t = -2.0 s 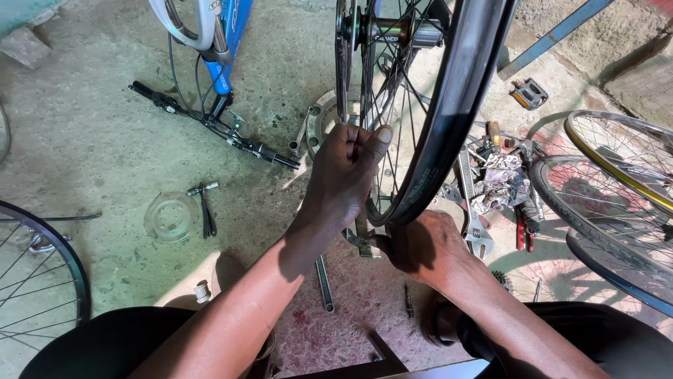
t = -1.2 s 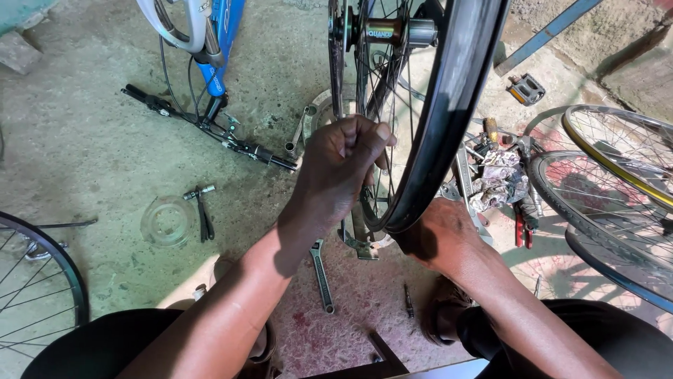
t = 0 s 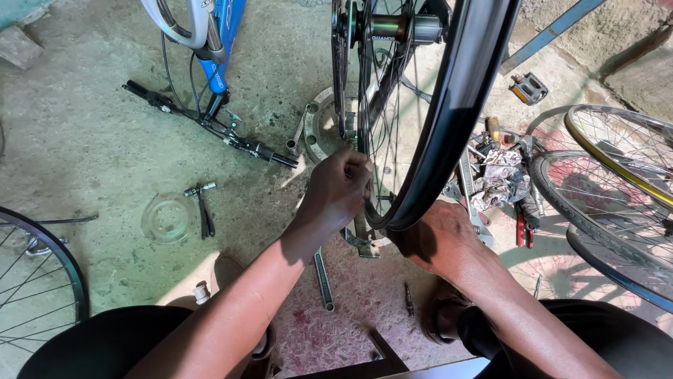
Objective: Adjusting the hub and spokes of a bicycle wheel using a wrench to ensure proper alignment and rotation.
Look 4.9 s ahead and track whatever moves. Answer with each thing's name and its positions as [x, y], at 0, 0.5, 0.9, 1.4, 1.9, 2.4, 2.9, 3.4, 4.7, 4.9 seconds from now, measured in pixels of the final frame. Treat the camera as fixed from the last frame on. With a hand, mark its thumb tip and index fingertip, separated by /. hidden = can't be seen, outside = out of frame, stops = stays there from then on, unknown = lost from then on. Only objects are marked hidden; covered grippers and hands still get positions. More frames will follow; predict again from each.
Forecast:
black spoked bicycle wheel: [426, 103] [428, 102] [427, 104] [435, 100] [448, 92] [453, 90] [450, 92] [441, 88] [445, 92] [446, 93]
left hand: [367, 165]/[367, 168] [354, 142]/[364, 151] [381, 144]/[371, 152] [378, 161]/[383, 172] [376, 172]/[375, 175] [377, 176]/[377, 185] [370, 171]/[373, 183] [372, 157]/[370, 168] [383, 169]/[378, 168] [383, 169]/[378, 169]
right hand: [397, 228]/[412, 237] [395, 227]/[406, 231] [397, 231]/[407, 228] [412, 216]/[406, 212] [391, 193]/[386, 196] [396, 186]/[387, 179] [395, 184]/[389, 189] [393, 192]/[391, 198] [417, 186]/[414, 192] [412, 186]/[409, 193]

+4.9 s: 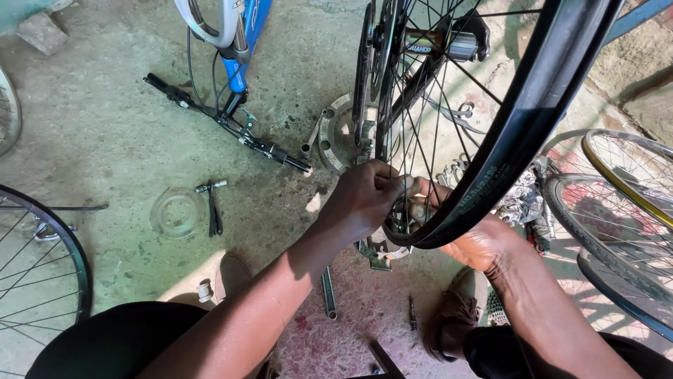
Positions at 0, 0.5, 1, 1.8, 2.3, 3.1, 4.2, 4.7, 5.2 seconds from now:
black spoked bicycle wheel: [473, 111] [471, 112] [469, 113] [467, 114] [470, 115] [463, 115] [456, 118] [456, 118] [463, 120]
left hand: [403, 182]/[397, 181] [397, 178]/[396, 179] [402, 181]/[399, 183] [417, 187]/[411, 181] [411, 182]/[411, 184] [409, 186]/[399, 176] [377, 159]/[387, 163] [382, 158]/[387, 162] [383, 135]/[401, 142]
right hand: [429, 201]/[426, 207] [422, 200]/[419, 205] [419, 203]/[418, 208] [420, 204]/[422, 209] [417, 203]/[421, 208] [418, 210]/[425, 214] [469, 209]/[484, 210] [466, 208]/[482, 215] [466, 214]/[471, 217]

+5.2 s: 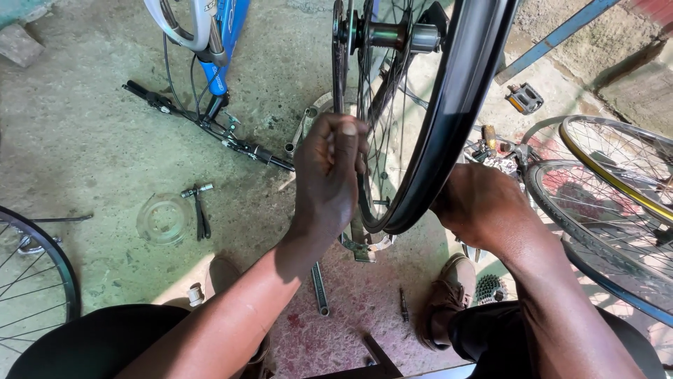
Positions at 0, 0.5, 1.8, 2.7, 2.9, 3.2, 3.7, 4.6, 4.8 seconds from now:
left hand: [349, 123]/[367, 130] [344, 136]/[369, 155] [353, 134]/[371, 149] [358, 168]/[365, 163] [388, 177]/[382, 184] [377, 187]/[366, 171] [355, 166]/[367, 164] [371, 172]/[367, 167] [359, 170]/[352, 161]
right hand: [438, 199]/[445, 201] [438, 200]/[446, 203] [435, 201]/[445, 210] [438, 209]/[447, 210] [434, 212]/[443, 211] [436, 211]/[446, 214] [434, 210]/[446, 214] stops

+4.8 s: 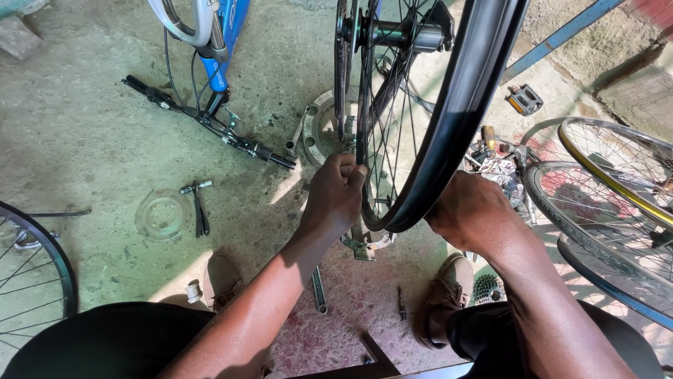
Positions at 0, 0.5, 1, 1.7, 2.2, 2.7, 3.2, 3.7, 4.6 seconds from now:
left hand: [360, 168]/[353, 159] [357, 163]/[360, 163] [365, 140]/[381, 152] [367, 163]/[370, 158] [372, 166]/[364, 160] [373, 178]/[369, 172] [361, 176]/[360, 165] [376, 164]/[364, 159] [382, 166]/[369, 160]
right hand: [430, 210]/[441, 213] [430, 206]/[442, 211] [429, 210]/[441, 210] [431, 213]/[442, 212] [430, 213]/[441, 212] [428, 210]/[440, 212] [429, 209]/[441, 212] [429, 210]/[441, 207] [404, 192]/[399, 192]

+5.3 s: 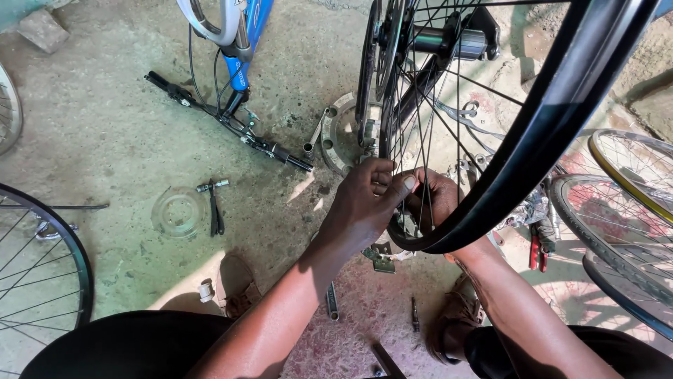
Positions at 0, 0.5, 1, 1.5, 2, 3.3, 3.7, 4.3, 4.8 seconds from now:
black spoked bicycle wheel: [486, 114] [480, 116] [474, 116] [466, 120] [464, 118] [476, 119] [467, 118] stops
small ring-shaped spoke wrench: hidden hidden [391, 197] [387, 198] [388, 198] [444, 173] hidden hidden hidden
left hand: [407, 176]/[388, 170] [409, 176]/[390, 169] [385, 191]/[392, 186] [406, 221]/[394, 201] [399, 214]/[389, 200] [364, 127]/[396, 153] [359, 146]/[382, 161] [369, 153]/[386, 167] [372, 158]/[388, 169]
right hand: [402, 186]/[409, 198] [411, 184]/[420, 187] [425, 183]/[430, 184] [428, 194]/[430, 196] [429, 192]/[429, 194] [453, 153]/[447, 158] [444, 209]/[446, 207] [437, 248]/[452, 240] [437, 246]/[449, 242]

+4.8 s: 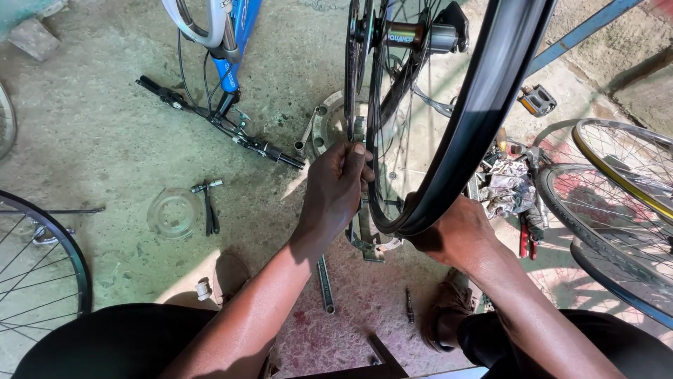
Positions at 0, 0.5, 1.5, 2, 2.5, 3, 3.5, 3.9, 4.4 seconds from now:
left hand: [355, 147]/[371, 158] [374, 158]/[375, 160] [367, 132]/[391, 172] [355, 138]/[376, 151] [357, 155]/[371, 166] [361, 159]/[368, 166] [363, 150]/[393, 182] [335, 133]/[367, 156] [340, 140]/[367, 154]
right hand: [424, 232]/[435, 227] [429, 227]/[438, 226] [445, 216]/[455, 219] [442, 211]/[450, 223] [435, 210]/[445, 213] [435, 212]/[445, 210] [442, 222]/[455, 214] [439, 229]/[446, 234] [420, 242]/[430, 227]

